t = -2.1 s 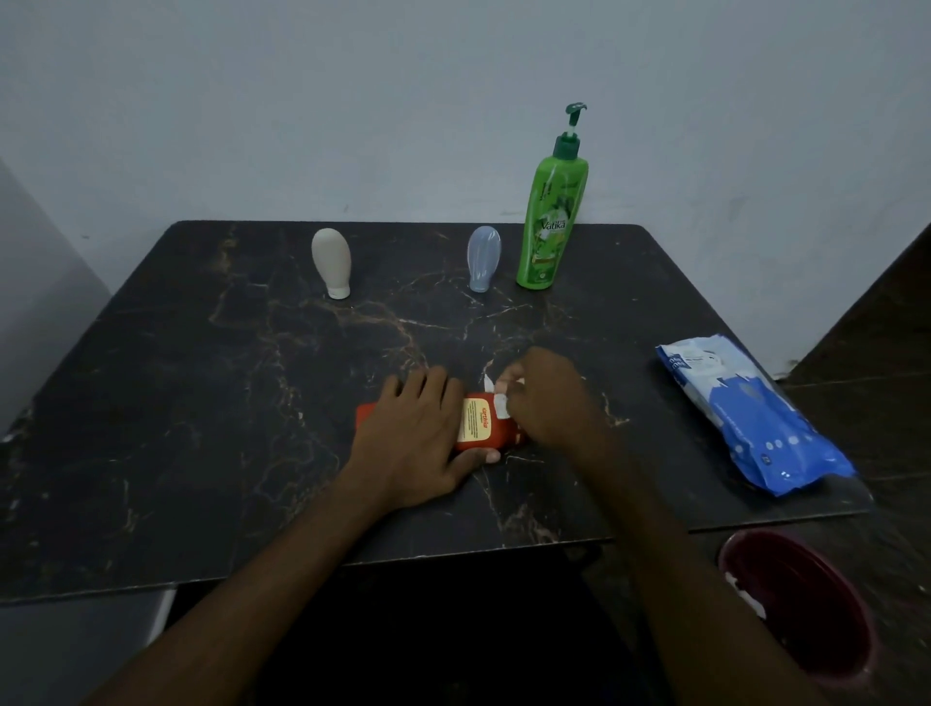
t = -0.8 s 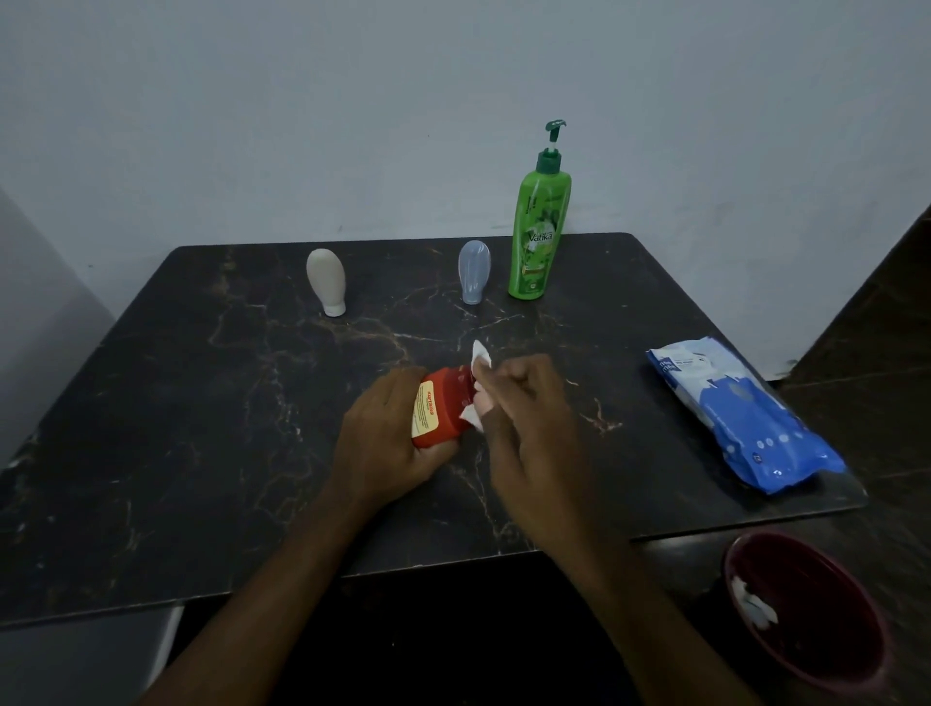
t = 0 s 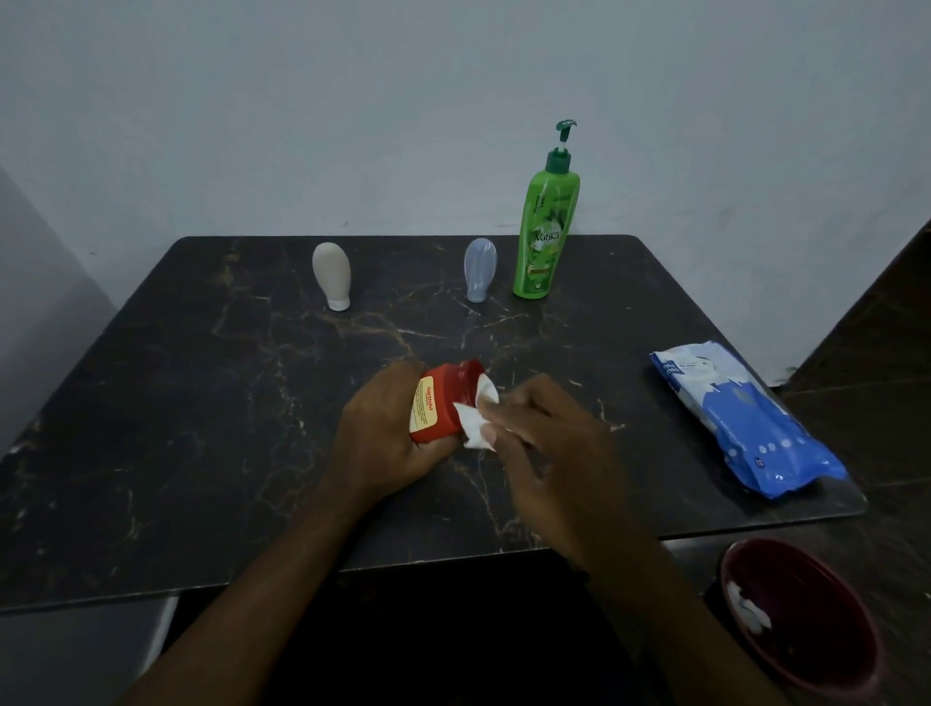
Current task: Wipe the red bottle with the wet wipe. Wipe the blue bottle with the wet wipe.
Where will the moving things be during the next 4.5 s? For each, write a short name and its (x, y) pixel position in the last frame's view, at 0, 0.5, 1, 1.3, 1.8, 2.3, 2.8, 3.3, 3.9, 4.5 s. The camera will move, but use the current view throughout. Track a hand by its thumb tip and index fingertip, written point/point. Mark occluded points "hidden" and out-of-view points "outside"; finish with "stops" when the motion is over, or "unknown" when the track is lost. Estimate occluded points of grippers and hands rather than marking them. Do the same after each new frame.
red shampoo bottle: (422, 406) (423, 408) (421, 405) (428, 405) (411, 365) (400, 299) (412, 256) (407, 247) stops
white wet wipe: (477, 415) (478, 409) (476, 398) (493, 365) (505, 390) (511, 330) (511, 299) stops
left hand: (464, 429)/(433, 373) (466, 434)/(436, 374) (461, 433)/(432, 371) (464, 431)/(435, 369) (450, 374)/(410, 338) (429, 296)/(389, 269) (432, 262)/(393, 226) (420, 255)/(390, 217) (428, 255)/(386, 209) (493, 249)/(504, 199)
right hand: (486, 435)/(479, 400) (491, 434)/(482, 402) (492, 418)/(481, 386) (514, 362)/(508, 342) (524, 387)/(516, 375) (524, 327)/(524, 315) (522, 296)/(521, 292) stops

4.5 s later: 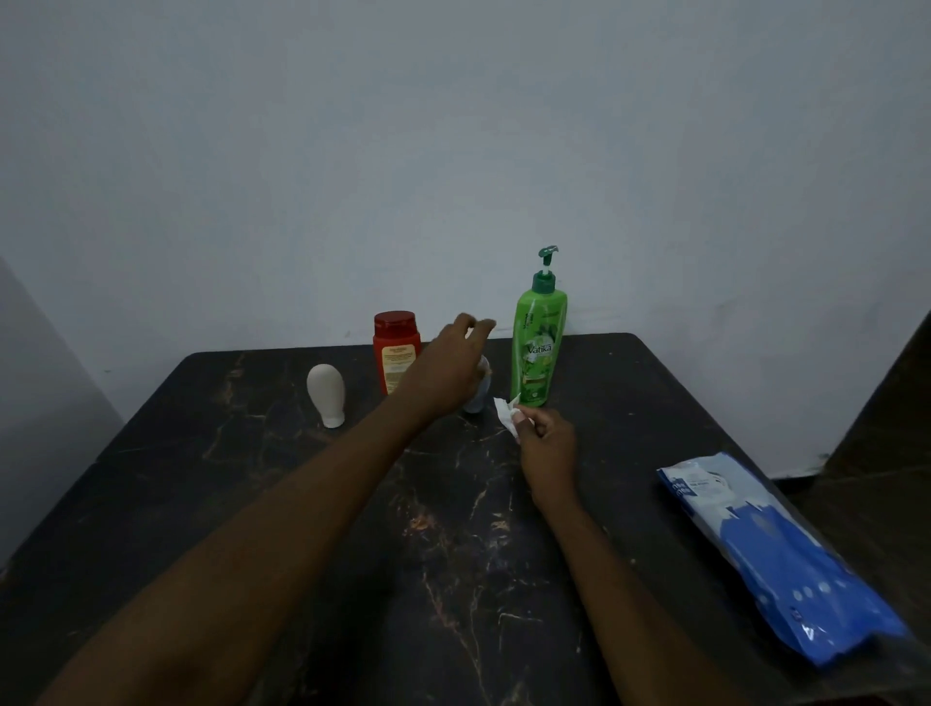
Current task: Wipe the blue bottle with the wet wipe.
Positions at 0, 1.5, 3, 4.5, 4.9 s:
small pale blue squeeze bottle: (480, 386) (468, 533) (477, 556) stops
white wet wipe: (508, 415) (496, 532) (499, 561) (503, 566) (477, 576)
left hand: (484, 366)/(492, 318) (482, 500)/(468, 474) (464, 596)/(453, 558) (466, 599)/(452, 571) (466, 603)/(452, 576)
right hand: (519, 412)/(515, 406) (507, 539)/(501, 518) (508, 562)/(504, 559) (519, 577)/(512, 569) (492, 581)/(483, 570)

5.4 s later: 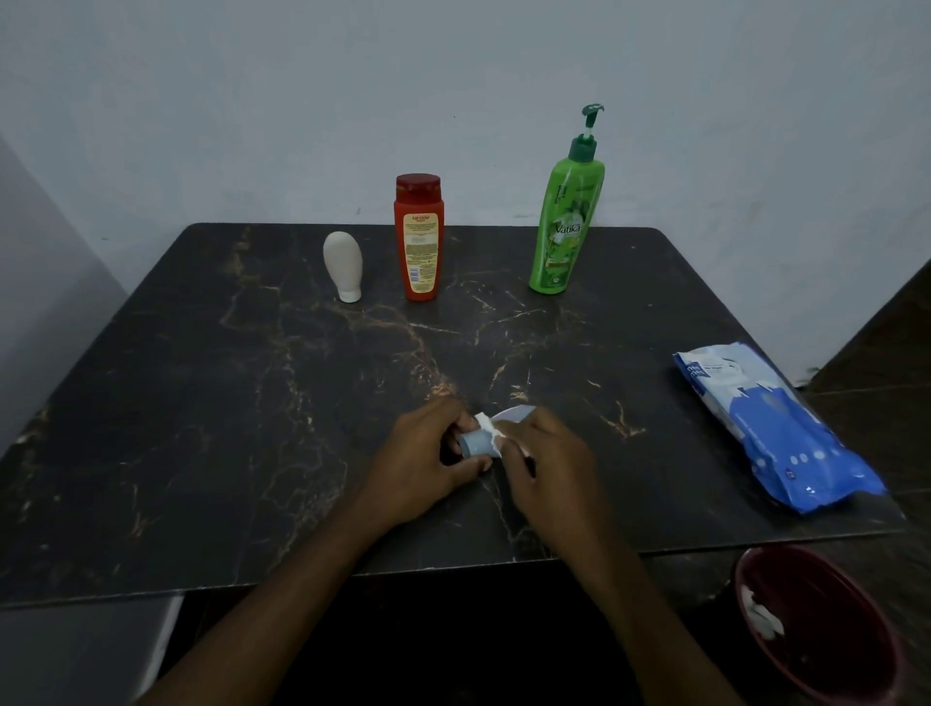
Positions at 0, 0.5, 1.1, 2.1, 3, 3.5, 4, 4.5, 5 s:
small pale blue squeeze bottle: (499, 426) (507, 429) (507, 429) (507, 429) (506, 430) (512, 437) (495, 442) (520, 425) (512, 409)
white wet wipe: (490, 432) (490, 438) (490, 436) (486, 435) (487, 435) (561, 434) (490, 427) (559, 397) (559, 404)
right hand: (503, 437)/(491, 419) (504, 448)/(493, 424) (514, 453)/(499, 426) (501, 441)/(486, 428) (503, 447)/(486, 426) (572, 428)/(562, 438) (505, 452)/(488, 425) (568, 390)/(557, 388) (561, 401)/(555, 398)

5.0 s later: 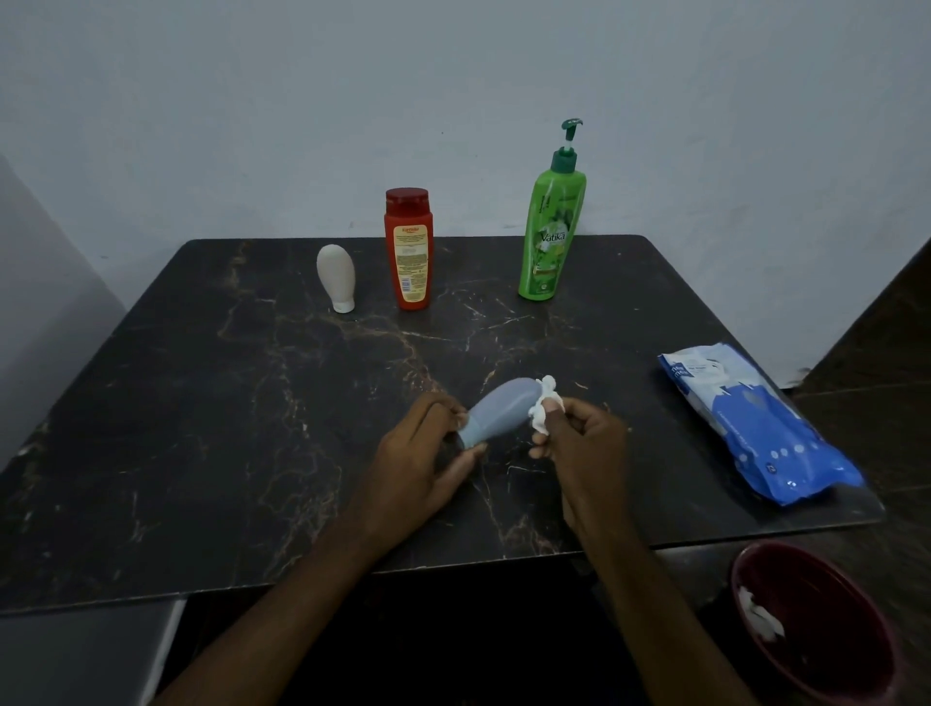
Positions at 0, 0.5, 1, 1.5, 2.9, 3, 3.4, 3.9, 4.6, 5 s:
small pale blue squeeze bottle: (499, 410) (502, 407) (499, 410) (499, 436) stops
white wet wipe: (545, 405) (542, 422) (542, 423) (541, 422) (528, 444) (538, 433) (489, 440) (488, 439) (496, 438) (488, 445)
left hand: (481, 446)/(464, 422) (479, 450)/(466, 424) (463, 445)/(464, 417) (486, 463)/(481, 426) (479, 461)/(474, 419) (479, 461)/(475, 418) (477, 458)/(472, 422) (478, 459)/(471, 433) (485, 457)/(470, 436) (486, 457)/(471, 443)
right hand: (547, 402)/(541, 399) (546, 414)/(535, 409) (546, 413)/(537, 410) (549, 419)/(545, 409) (531, 441)/(530, 425) (534, 436)/(545, 407) (492, 439)/(493, 432) (499, 437)/(495, 450) (506, 443)/(502, 445) (497, 453)/(488, 447)

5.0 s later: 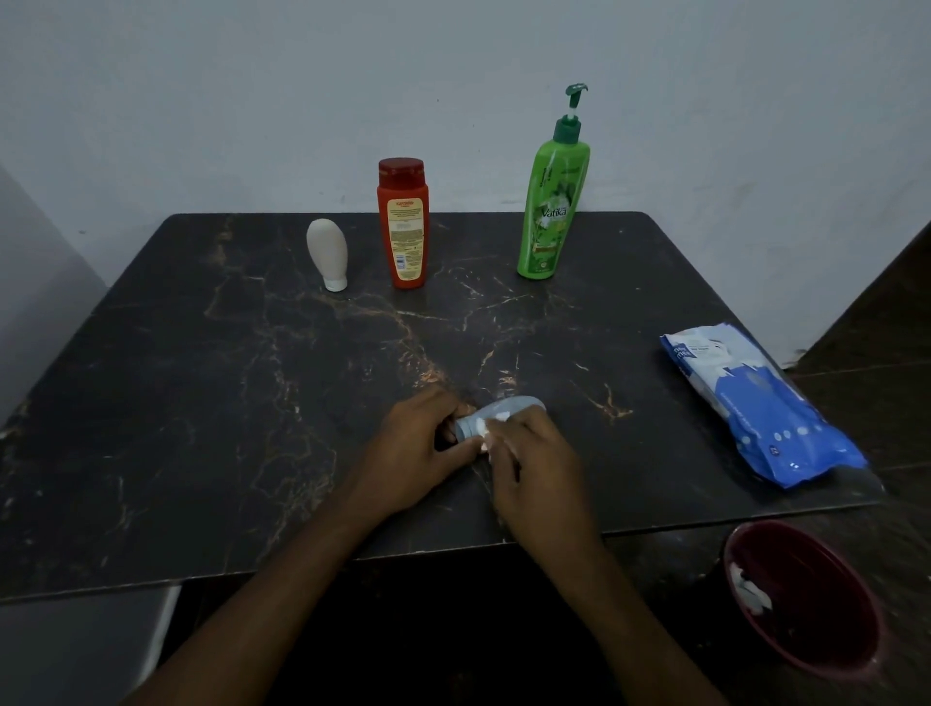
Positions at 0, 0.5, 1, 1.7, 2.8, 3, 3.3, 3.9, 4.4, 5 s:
small pale blue squeeze bottle: (498, 415) (499, 421) (498, 422) (497, 428) (508, 417) (505, 415) (500, 410) (472, 425) stops
white wet wipe: (487, 428) (523, 420) (523, 412) (498, 413) (551, 419) (549, 426) (520, 441) (486, 458) (550, 402) (522, 405)
left hand: (485, 440)/(469, 426) (482, 448)/(473, 421) (481, 451)/(470, 426) (482, 440)/(477, 430) (480, 440)/(471, 427) (481, 438)/(471, 415) (480, 435)/(468, 410) (450, 400)/(458, 390) (476, 433)/(479, 387) (474, 434)/(477, 401)
right hand: (496, 436)/(487, 430) (525, 417)/(517, 403) (522, 407)/(514, 397) (510, 419)/(497, 398) (562, 406)/(554, 409) (552, 428)/(554, 416) (526, 422)/(517, 429) (502, 445)/(493, 452) (553, 401)/(542, 381) unknown

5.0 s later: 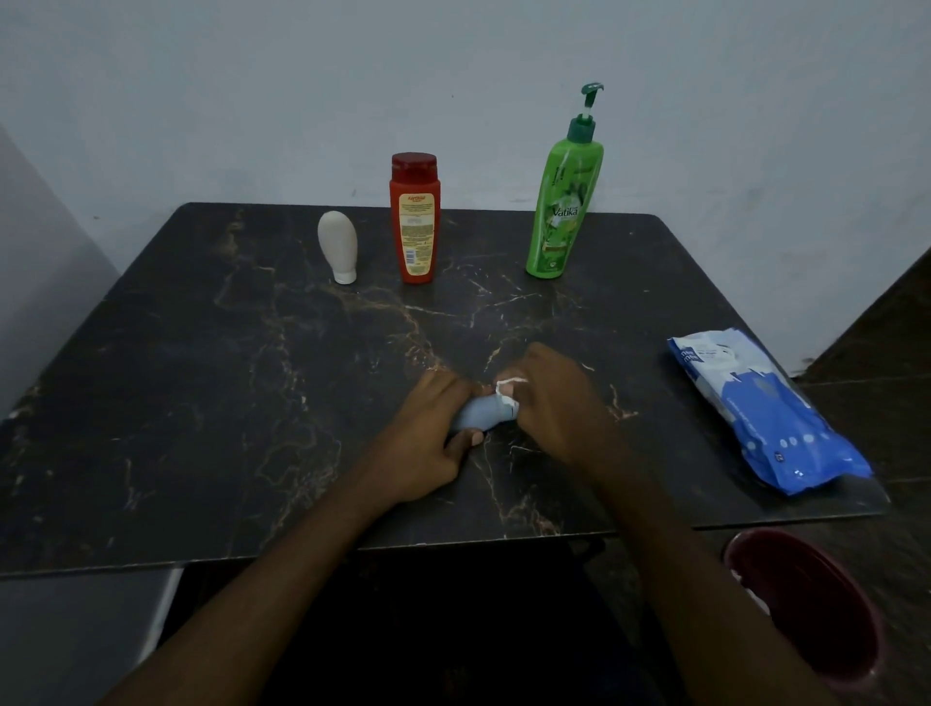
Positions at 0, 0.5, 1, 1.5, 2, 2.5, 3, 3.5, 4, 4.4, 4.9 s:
small pale blue squeeze bottle: (479, 415) (476, 413) (483, 416) (491, 415) (474, 391) (477, 392) (474, 400) (473, 401) (475, 406) (480, 409) (480, 399)
white wet wipe: (527, 403) (508, 405) (516, 412) (527, 390) (513, 395) (536, 379) (520, 391) (522, 383) (516, 389) (525, 392) (543, 408)
left hand: (478, 430)/(482, 397) (480, 429)/(483, 392) (467, 436)/(473, 413) (460, 431)/(470, 417) (482, 409)/(463, 387) (482, 411)/(469, 391) (487, 411)/(477, 401) (483, 415)/(478, 403) (490, 418)/(481, 409) (492, 423)/(478, 415) (494, 420)/(477, 405)

